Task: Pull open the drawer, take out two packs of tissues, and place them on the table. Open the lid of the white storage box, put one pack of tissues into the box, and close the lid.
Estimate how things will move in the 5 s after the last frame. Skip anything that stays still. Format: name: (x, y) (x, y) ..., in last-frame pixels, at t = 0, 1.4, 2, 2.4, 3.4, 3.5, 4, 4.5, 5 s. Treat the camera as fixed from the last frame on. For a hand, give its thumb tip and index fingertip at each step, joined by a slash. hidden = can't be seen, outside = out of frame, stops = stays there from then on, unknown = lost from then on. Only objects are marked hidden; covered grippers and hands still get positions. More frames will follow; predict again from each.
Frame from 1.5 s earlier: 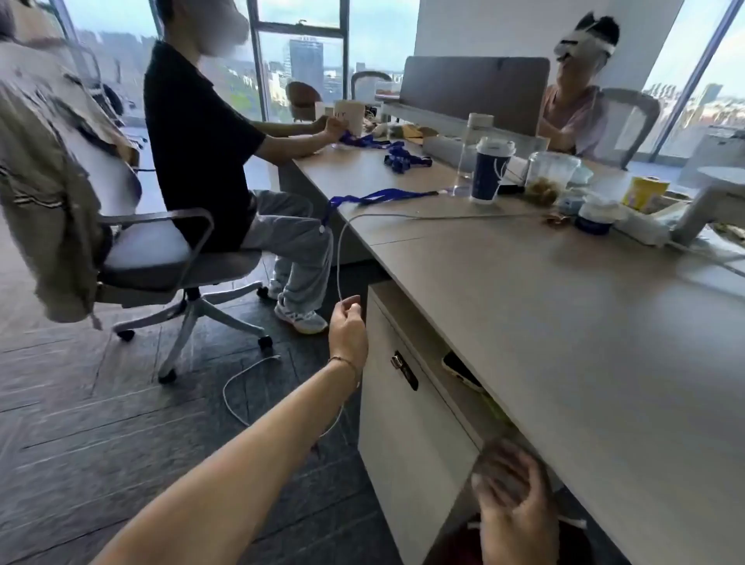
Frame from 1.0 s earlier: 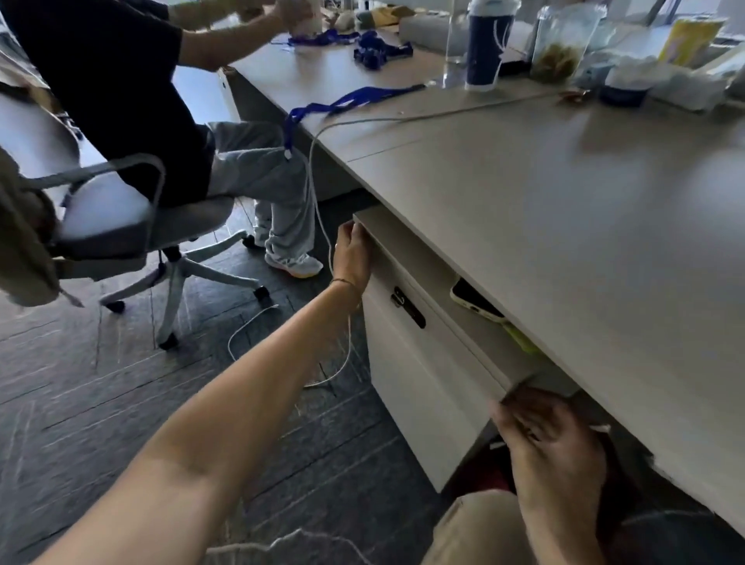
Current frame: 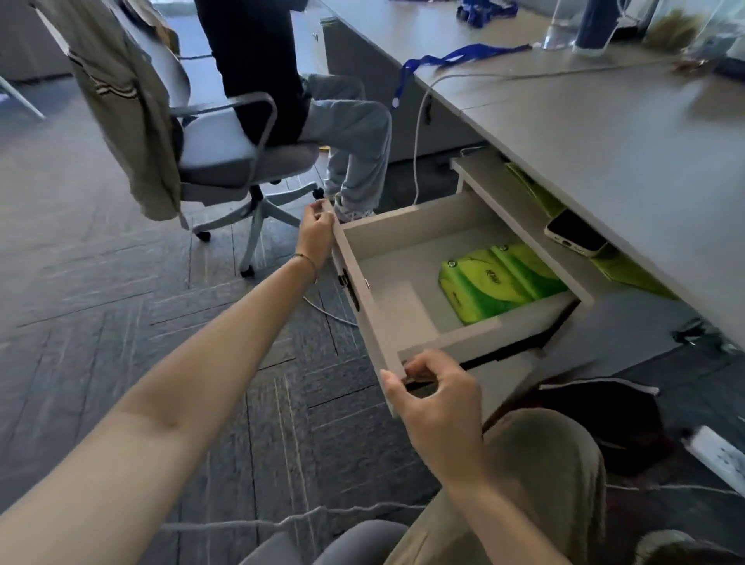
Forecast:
beige cabinet drawer: (436, 291) (414, 310) stops
green tissue pack: (483, 287) (416, 318) (370, 311) (375, 290) (685, 158) (672, 171) (642, 155) stops
green tissue pack: (533, 268) (476, 279) (471, 286) (466, 259) outside outside outside stops
left hand: (328, 217)/(327, 209) (386, 327)/(435, 288) (367, 331)/(384, 277) (382, 304)/(375, 261) outside outside outside outside unknown
right hand: (381, 370)/(399, 384) (478, 280)/(475, 262) (447, 298)/(451, 259) (448, 264)/(451, 213) outside outside outside unknown

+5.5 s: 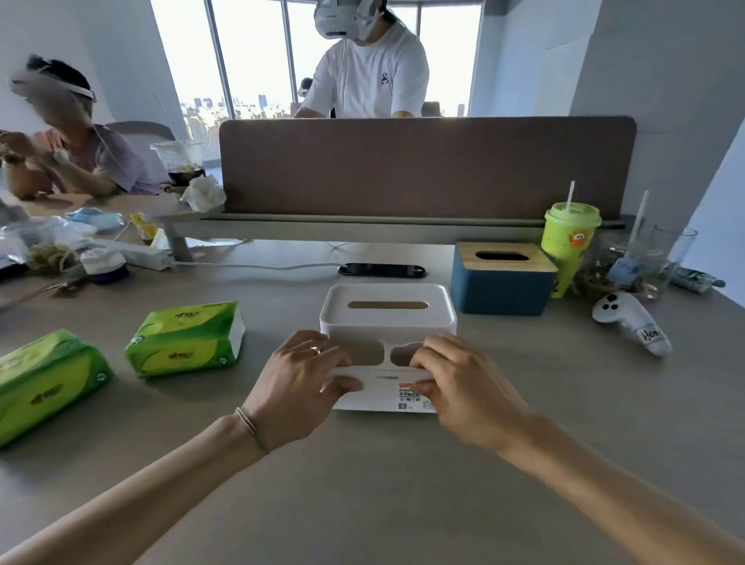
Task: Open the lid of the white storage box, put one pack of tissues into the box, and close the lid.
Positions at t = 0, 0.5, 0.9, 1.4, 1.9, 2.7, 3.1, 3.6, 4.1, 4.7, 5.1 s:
green tissue pack: (186, 339) (186, 339) (186, 339) (186, 339) (186, 339) (186, 339) (186, 339) (190, 338) (249, 285) (388, 298) (396, 312)
white slotted lid: (388, 320) (386, 320) (456, 270) (581, 364) (569, 379) (555, 375) stops
left hand: (358, 379)/(339, 374) (356, 359)/(345, 363) (426, 310)/(415, 318) (579, 381)/(559, 380) (563, 421)/(554, 419) (326, 341)/(330, 307) (187, 336)/(187, 300) (184, 322)/(180, 304) (238, 275)/(239, 247) (375, 278)/(377, 263) (387, 287)/(383, 281)
right hand: (416, 389)/(417, 380) (412, 367)/(417, 367) (504, 314)/(502, 314) (638, 401)/(631, 392) (620, 438)/(615, 434) (352, 347)/(346, 299) (228, 344)/(222, 297) (207, 358)/(205, 299) (269, 310)/(260, 245) (403, 325)/(388, 261) (413, 326)/(413, 250)

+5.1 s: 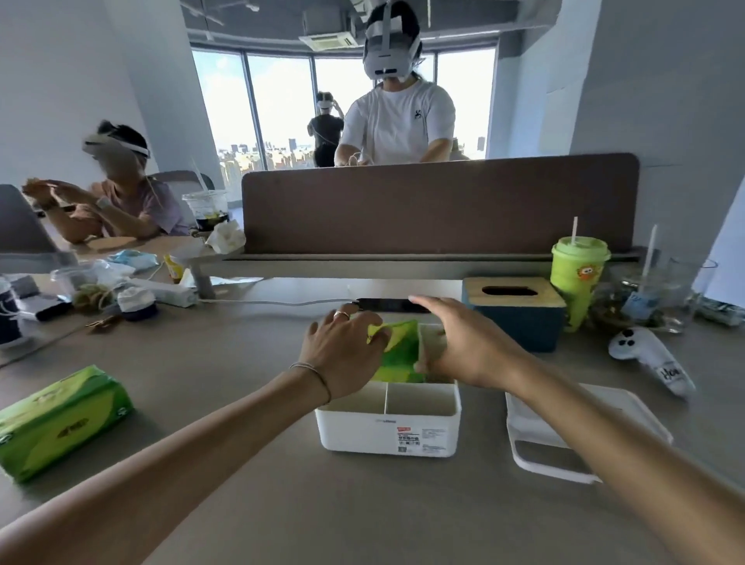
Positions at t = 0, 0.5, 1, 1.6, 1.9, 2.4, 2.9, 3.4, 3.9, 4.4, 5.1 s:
green tissue pack: (390, 352) (378, 353) (378, 353) (378, 353) (378, 353) (378, 353) (378, 353) (378, 353) (378, 353) (378, 353) (320, 313)
white storage box: (390, 402) (390, 402) (390, 402) (390, 402) (390, 402) (390, 402) (390, 402) (390, 402) (390, 402) (390, 402) (324, 365)
white slotted lid: (584, 428) (584, 428) (592, 424) (470, 344) (396, 345) (388, 362) (391, 362) (391, 363) (389, 360) (389, 362) (330, 328)
left hand: (386, 325)/(384, 319) (552, 397)/(553, 371) (569, 425)/(570, 398) (448, 345)/(448, 317) (371, 349)/(373, 323) (364, 370)/(367, 343) (369, 369)/(371, 347) (364, 363)/(371, 348) (380, 351)/(380, 321) (384, 353)/(376, 324) (294, 318)/(295, 305)
right hand: (411, 365)/(412, 289) (597, 398)/(588, 331) (623, 432)/(605, 371) (496, 366)/(481, 308) (417, 364)/(406, 313) (401, 381)/(395, 341) (402, 386)/(401, 348) (407, 381)/(399, 347) (391, 363)/(400, 323) (387, 364)/(402, 325) (363, 319)/(384, 291)

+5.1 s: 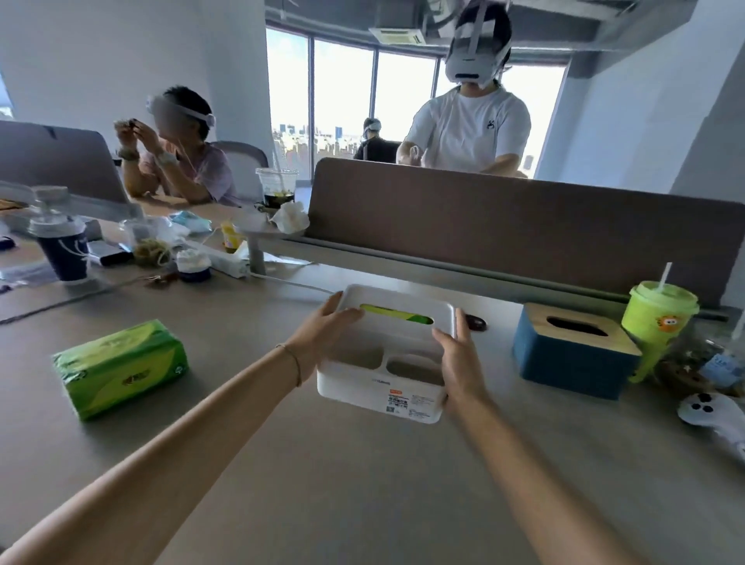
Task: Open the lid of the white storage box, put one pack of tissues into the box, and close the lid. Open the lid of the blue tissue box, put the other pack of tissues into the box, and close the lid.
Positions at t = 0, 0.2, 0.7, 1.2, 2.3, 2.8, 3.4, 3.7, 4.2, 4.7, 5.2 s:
green tissue pack: (396, 315) (349, 278) (322, 267) stops
white storage box: (387, 367) (343, 329) (315, 304) stops
white slotted lid: (392, 330) (349, 298) (320, 281) stops
blue tissue box: (570, 361) (570, 361) (570, 361) (570, 361) (555, 363) (472, 385) (418, 428) (416, 425) (415, 429) (418, 406) (418, 406)
wooden slotted lid: (579, 327) (579, 327) (579, 327) (579, 327) (567, 324) (483, 342) (422, 377) (416, 375) (420, 372) (457, 343) (622, 438)
left hand: (361, 313)/(361, 300) (323, 280)/(318, 267) (307, 272)/(296, 258) (319, 259)/(313, 249) (558, 319)/(553, 312) (457, 342)/(464, 328) (372, 367)/(371, 342) (361, 334)/(389, 354) (368, 347)/(383, 359) (437, 346)/(438, 296) (627, 489)/(623, 383)
right hand: (430, 327)/(452, 303) (378, 295)/(404, 274) (326, 276)/(359, 264) (346, 276)/(370, 257) (596, 339)/(594, 326) (502, 392)/(505, 361) (459, 410)/(457, 379) (397, 378)/(425, 405) (402, 375)/(423, 402) (453, 346)/(459, 373) (632, 443)/(656, 484)

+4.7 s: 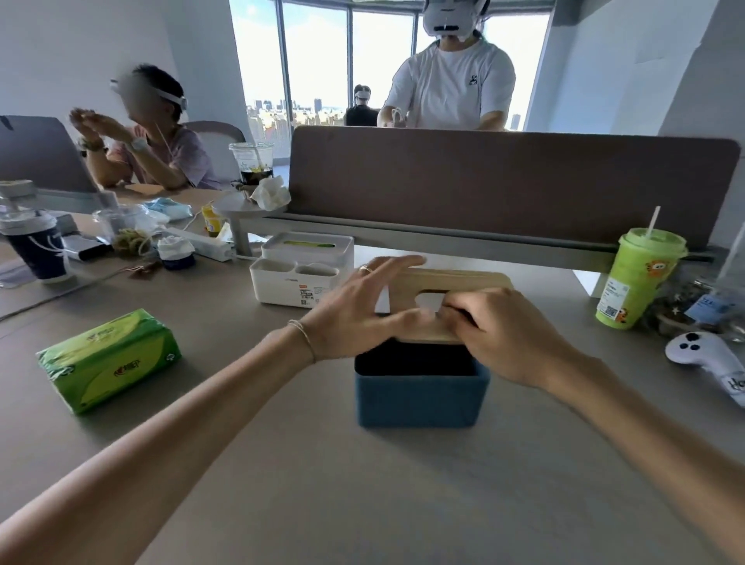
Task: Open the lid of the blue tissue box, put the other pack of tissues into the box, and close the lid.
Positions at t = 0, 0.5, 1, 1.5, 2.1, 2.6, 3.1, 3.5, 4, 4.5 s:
green tissue pack: (109, 359) (109, 359) (109, 359) (109, 359) (109, 359) (123, 356) (131, 349) (236, 310) (407, 311) (423, 350)
wooden slotted lid: (446, 304) (619, 383) (658, 446) (634, 441) stops
left hand: (426, 308)/(424, 259) (618, 428)/(612, 328) (641, 485)/(626, 387) (596, 371)/(599, 316) (257, 323)/(257, 275) (115, 369)/(95, 321) (116, 373)/(96, 318) (218, 342)/(210, 268) (391, 344)/(393, 264) (409, 406)/(417, 314)
right hand: (442, 307)/(450, 333) (622, 385)/(645, 420) (679, 436)/(666, 429) (632, 369)/(614, 350) (300, 309)/(290, 293) (167, 315)/(157, 305) (162, 326)/(151, 302) (259, 336)/(234, 247) (439, 345)/(405, 254) (450, 384)/(422, 318)

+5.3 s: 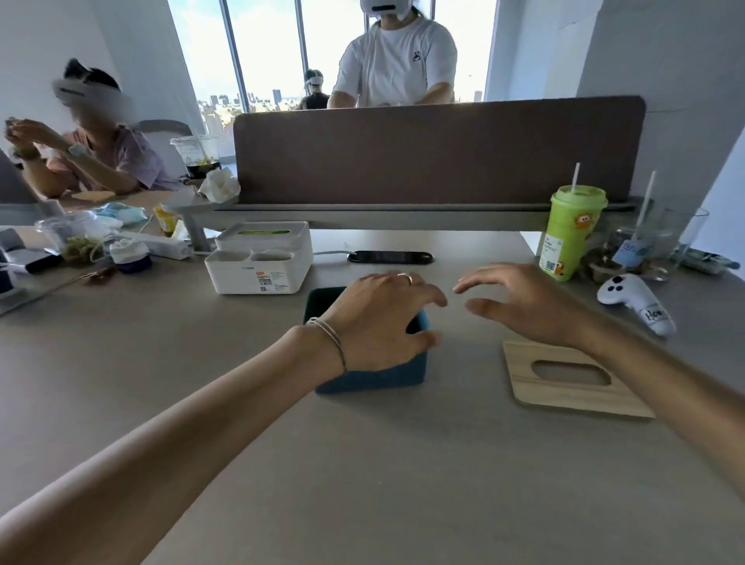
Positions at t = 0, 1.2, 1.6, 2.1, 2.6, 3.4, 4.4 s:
wooden slotted lid: (573, 376) (587, 358) (501, 298) (377, 302) (363, 307) (362, 300) (364, 297)
left hand: (449, 326)/(451, 290) (563, 390)/(553, 317) (478, 335)/(462, 264) (358, 338)/(357, 263) (343, 341)/(344, 272) (343, 331)/(341, 282) (348, 330)/(350, 307)
right hand: (465, 303)/(454, 292) (608, 366)/(596, 335) (525, 346)/(510, 267) (413, 341)/(388, 261) (400, 341)/(375, 269) (397, 330)/(376, 281) (391, 331)/(384, 306)

